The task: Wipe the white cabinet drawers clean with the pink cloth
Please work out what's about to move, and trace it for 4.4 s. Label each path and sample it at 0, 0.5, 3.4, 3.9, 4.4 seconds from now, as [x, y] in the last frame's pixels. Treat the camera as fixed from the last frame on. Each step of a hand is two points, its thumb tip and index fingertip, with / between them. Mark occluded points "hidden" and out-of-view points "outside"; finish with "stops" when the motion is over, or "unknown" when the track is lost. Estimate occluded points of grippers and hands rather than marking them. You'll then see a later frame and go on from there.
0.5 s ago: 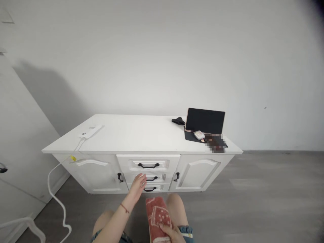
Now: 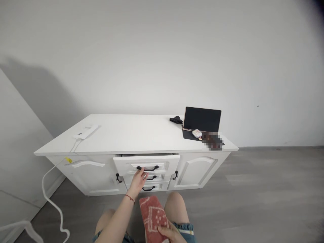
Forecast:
pink patterned cloth: [154, 219] [149, 188] [154, 158] [156, 176] [148, 177]
white drawer with black handle: [147, 165] [147, 185] hidden [146, 205] [146, 203]
left hand: [144, 168]/[141, 170] [142, 194]/[139, 195] unknown
right hand: [159, 227]/[153, 216] [155, 181]/[151, 179] [157, 160]/[152, 154] [165, 179]/[155, 174] unknown

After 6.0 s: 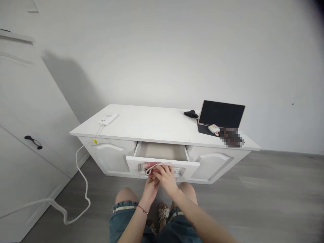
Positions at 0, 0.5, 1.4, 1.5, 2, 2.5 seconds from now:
pink patterned cloth: [153, 167] [180, 175] [134, 169] [139, 167] [185, 168] [195, 173]
white drawer with black handle: [163, 166] [162, 167] [162, 167] [162, 167] [161, 163] [161, 158]
left hand: [160, 175]/[160, 174] [158, 173]/[155, 174] [140, 192]/[137, 192] [145, 188]/[142, 188] [158, 168]/[157, 169] [159, 161]/[158, 162]
right hand: [155, 175]/[152, 172] [186, 181]/[181, 179] [133, 178]/[130, 174] [139, 177]/[136, 172] [189, 174]/[183, 172] [200, 183]/[196, 177]

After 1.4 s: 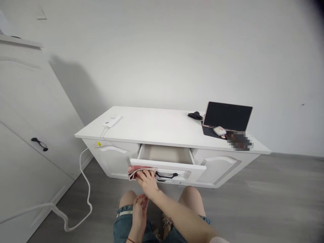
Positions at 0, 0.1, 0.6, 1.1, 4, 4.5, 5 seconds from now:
pink patterned cloth: [139, 172] [143, 170] [190, 172] [201, 177] [202, 208] [192, 195] [183, 185]
white drawer with black handle: [167, 171] [167, 171] [166, 167] [165, 161] [165, 154] stops
white drawer with black handle: hidden hidden hidden [168, 173] [163, 184] [163, 190] [162, 198]
left hand: [144, 197]/[142, 197] [149, 192]/[146, 192] [163, 172]/[162, 172] [163, 164]/[162, 165] [162, 188]/[160, 191] [160, 196]/[159, 196] [161, 205]/[159, 205]
right hand: [138, 182]/[134, 177] [143, 181]/[140, 176] [195, 178]/[189, 176] [207, 188]/[202, 181] [208, 210]/[200, 208] unknown

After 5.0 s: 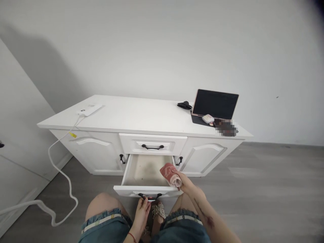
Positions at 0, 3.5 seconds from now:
pink patterned cloth: [171, 175] [132, 177]
white drawer with black handle: [149, 191] [152, 176]
left hand: [147, 198]/[145, 198] [150, 174]/[153, 171]
right hand: [172, 170]/[169, 173] [134, 184]/[129, 183]

